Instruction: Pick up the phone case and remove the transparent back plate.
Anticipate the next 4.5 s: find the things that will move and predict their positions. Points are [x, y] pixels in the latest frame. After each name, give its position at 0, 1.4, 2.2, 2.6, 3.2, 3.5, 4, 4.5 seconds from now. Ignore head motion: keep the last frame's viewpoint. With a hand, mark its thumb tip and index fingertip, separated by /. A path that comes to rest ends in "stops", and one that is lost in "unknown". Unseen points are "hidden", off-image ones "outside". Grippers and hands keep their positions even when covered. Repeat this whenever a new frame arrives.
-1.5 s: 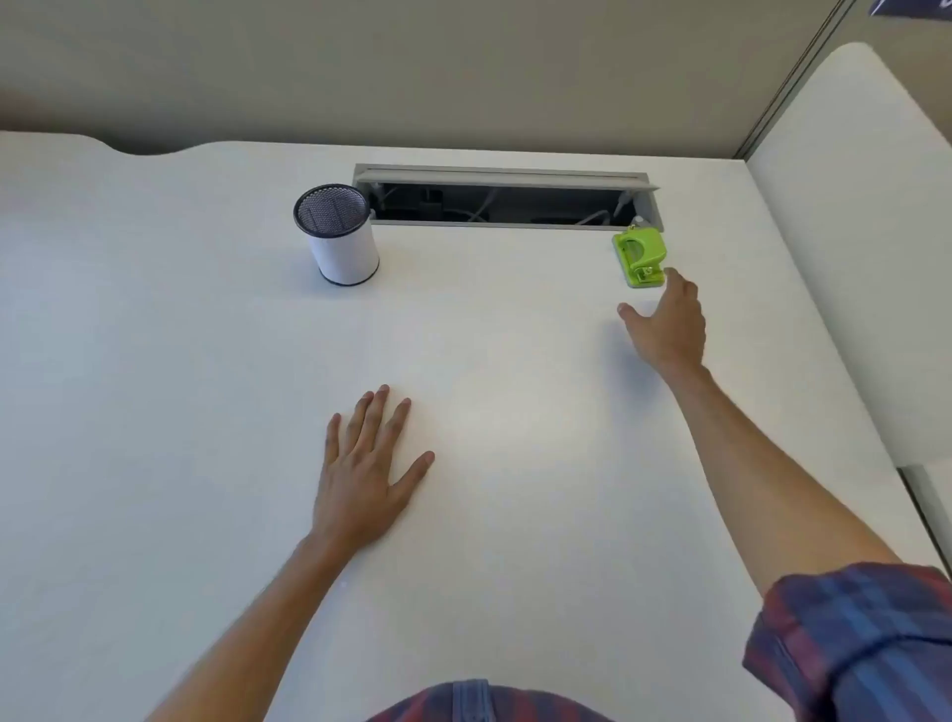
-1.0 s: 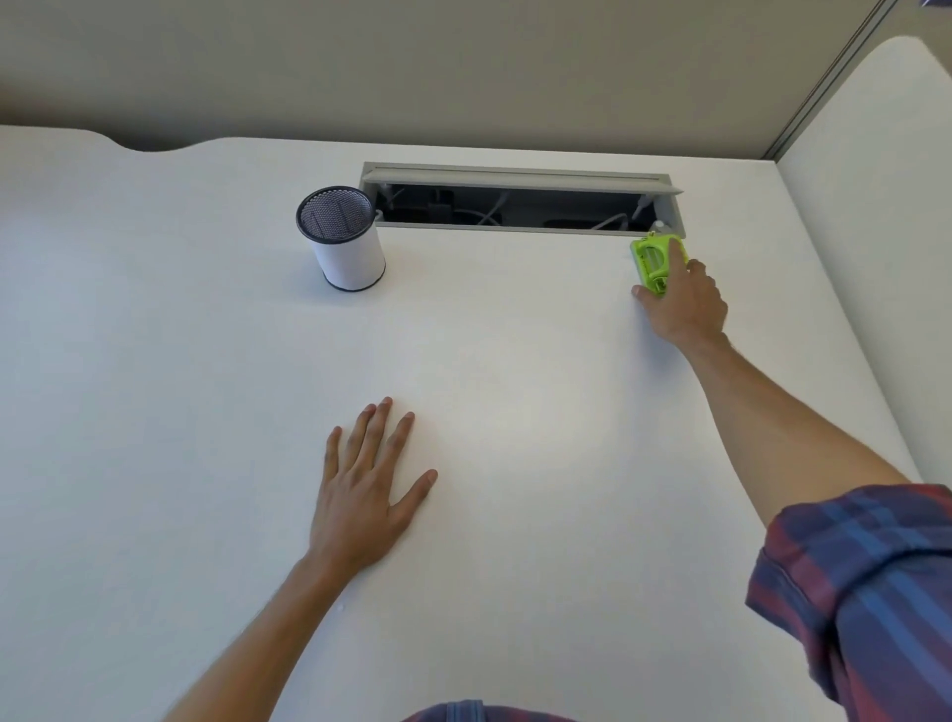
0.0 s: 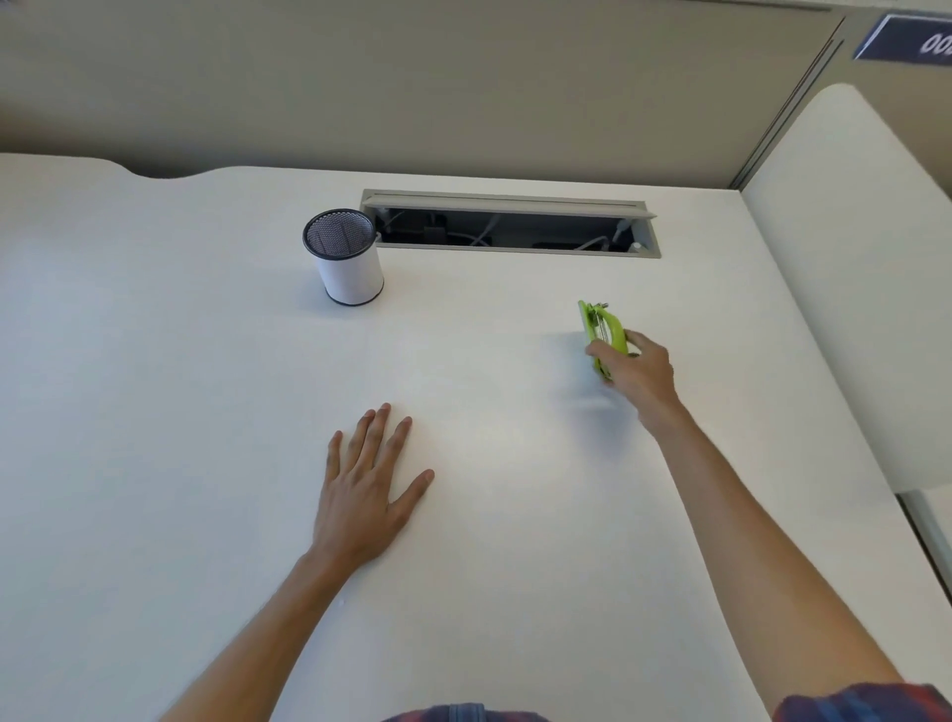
green hole punch (phone case): [604, 335] [494, 482] [423, 483] [413, 492] [411, 498] [417, 497] [421, 502] [406, 505]
transparent plastic back plate: hidden [498, 468] [433, 462] [427, 471] [417, 475] [483, 456] [492, 446] [564, 456]
left hand: [424, 470]/[404, 417] [463, 440]/[494, 466] [405, 428]/[442, 453] [375, 424]/[436, 449] [352, 429]/[434, 467] [355, 426]/[428, 444] [363, 428]/[425, 447] [352, 438]/[408, 453]
right hand: [588, 346]/[599, 341] [531, 490]/[450, 499] [450, 541]/[470, 484] [416, 550]/[437, 510] [446, 535]/[450, 511] [526, 496]/[505, 481] [565, 481]/[529, 482] [597, 486]/[580, 489]

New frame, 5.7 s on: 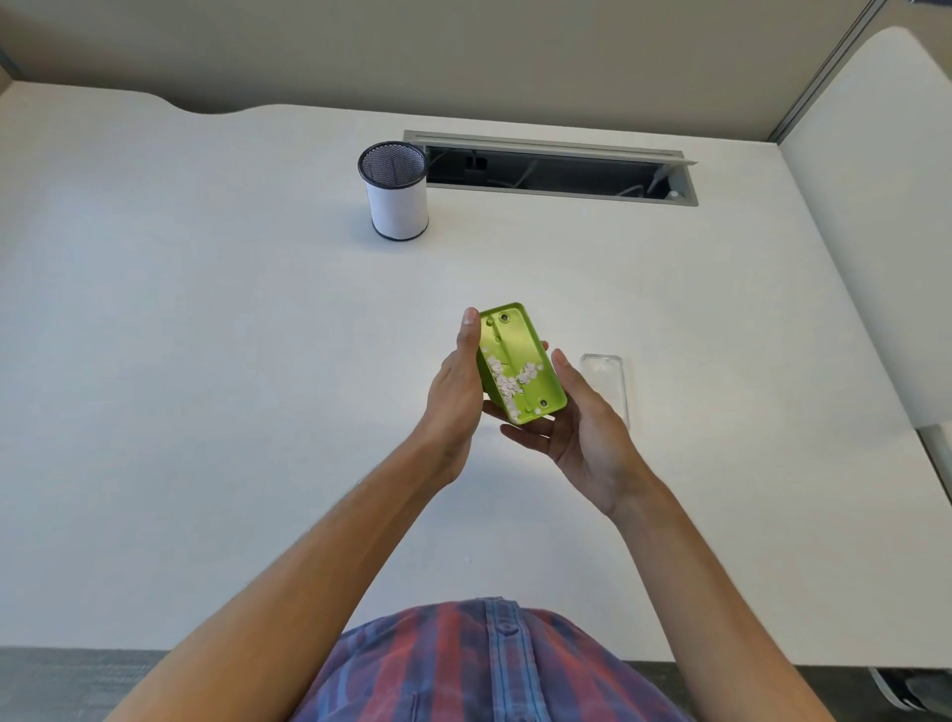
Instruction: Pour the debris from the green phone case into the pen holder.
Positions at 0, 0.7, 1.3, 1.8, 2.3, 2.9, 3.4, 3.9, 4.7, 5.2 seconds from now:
green hole punch (phone case): [519, 363] [538, 326] [553, 306] [550, 293] [552, 319] [501, 356] [483, 351] [503, 335] [484, 342] [492, 358]
white pen holder with black mesh rim: [396, 191] [396, 191] [395, 178] [403, 222] [441, 348] [464, 420] [455, 429] [467, 457] stops
left hand: [476, 313]/[537, 346] [432, 283]/[413, 288] [430, 201]/[367, 179] [435, 258]/[391, 230] [476, 390]/[436, 341] [499, 448]/[458, 389] [499, 455]/[438, 378] [446, 478]/[402, 388] [465, 313]/[486, 305] [509, 372]/[516, 301]
right hand: [550, 349]/[512, 344] [567, 320]/[525, 322] [580, 296]/[535, 303] [578, 285]/[530, 285] [574, 327]/[534, 318] [521, 369]/[517, 322] [504, 366]/[504, 306] [523, 347]/[520, 304] [517, 343]/[495, 330] [529, 349]/[506, 340]

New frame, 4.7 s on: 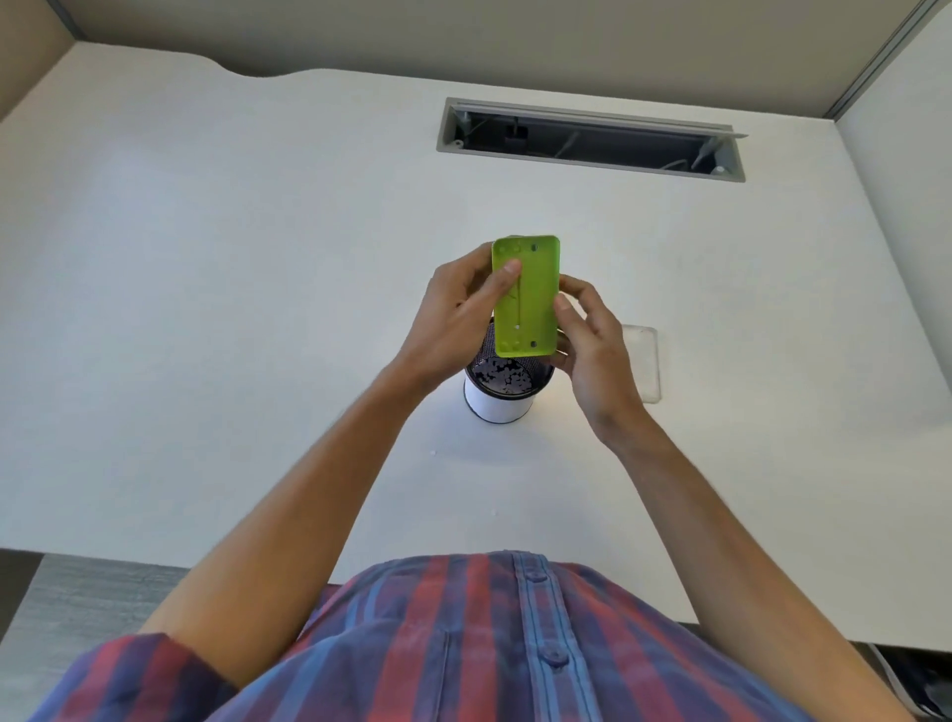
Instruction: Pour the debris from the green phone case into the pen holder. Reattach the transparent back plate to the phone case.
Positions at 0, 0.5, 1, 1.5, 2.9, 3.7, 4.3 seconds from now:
green hole punch (phone case): [525, 296] [533, 311] [514, 305] [512, 323] [534, 331] [546, 333] [540, 339]
transparent plastic back plate: [641, 363] [641, 363] [638, 358] [636, 353] [550, 334] [567, 333] [550, 342]
left hand: [509, 266]/[529, 260] [551, 322]/[562, 253] [504, 279]/[509, 246] [484, 300]/[508, 287] [519, 320]/[536, 294] [534, 325]/[534, 286] [529, 318]/[536, 289]
right hand: [558, 299]/[536, 287] [570, 305]/[548, 295] [622, 327]/[622, 326] [615, 369]/[662, 358] [558, 359]/[555, 313] [564, 354]/[571, 308] [547, 364]/[552, 315]

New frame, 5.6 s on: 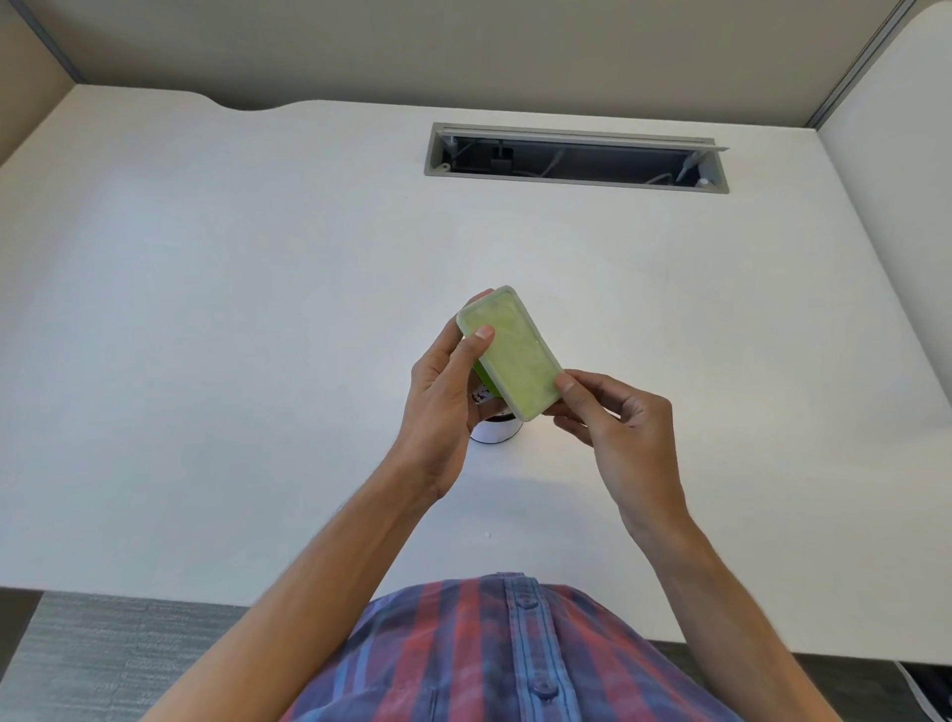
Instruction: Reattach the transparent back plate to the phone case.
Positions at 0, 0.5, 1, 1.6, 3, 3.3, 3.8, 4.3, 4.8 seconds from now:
green hole punch (phone case): [509, 354] [508, 348] [502, 343] [509, 341] [525, 339] [530, 330] [518, 352] [528, 359] [532, 354]
transparent plastic back plate: [510, 353] [509, 347] [504, 343] [509, 341] [525, 339] [530, 330] [518, 352] [528, 359] [515, 361]
left hand: [483, 330]/[499, 301] [488, 328]/[495, 295] [479, 327]/[487, 299] [484, 323]/[493, 289] [475, 309]/[481, 311] [485, 349]/[502, 352] [480, 349]/[509, 381] [491, 354]/[508, 381] [494, 320]/[512, 319]
right hand: [566, 378]/[553, 374] [507, 402]/[549, 346] [512, 401]/[546, 347] [568, 366]/[552, 359] [578, 373]/[566, 361] [574, 372]/[559, 359] [598, 330]/[588, 330] [556, 337]/[546, 340] [532, 358]/[559, 310]

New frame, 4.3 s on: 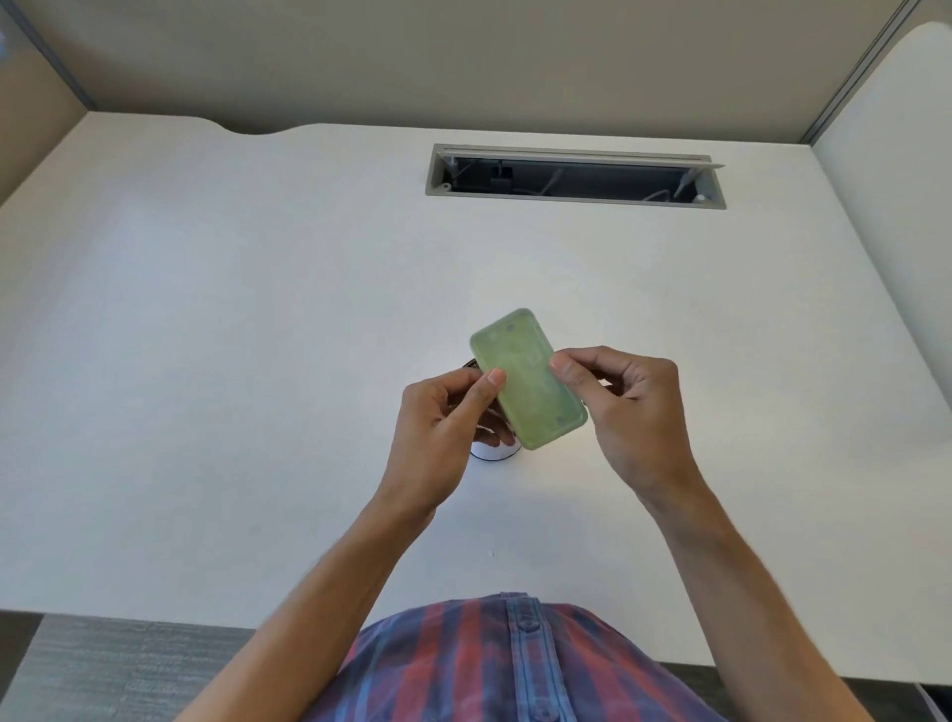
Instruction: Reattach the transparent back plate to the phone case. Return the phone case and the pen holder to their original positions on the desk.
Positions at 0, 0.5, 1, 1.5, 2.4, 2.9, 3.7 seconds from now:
green hole punch (phone case): [528, 378] [532, 373] [543, 359] [628, 356] [673, 300] [691, 247] [690, 245]
transparent plastic back plate: [528, 378] [516, 380] [518, 362] hidden hidden hidden hidden
white pen holder with black mesh rim: [494, 445] [494, 445] [494, 445] [494, 445] [529, 382] [524, 348] [481, 208]
left hand: [492, 373]/[509, 400] [495, 340]/[512, 338] [499, 336]/[519, 320] [480, 384]/[455, 342] [522, 445]/[489, 403] [515, 419]/[483, 383] [475, 282]/[438, 258]
right hand: [556, 356]/[546, 359] [532, 378]/[558, 330] [540, 408]/[553, 338] [618, 377]/[647, 350] [665, 325]/[707, 287] [680, 269]/[726, 245] [688, 277]/[735, 253]

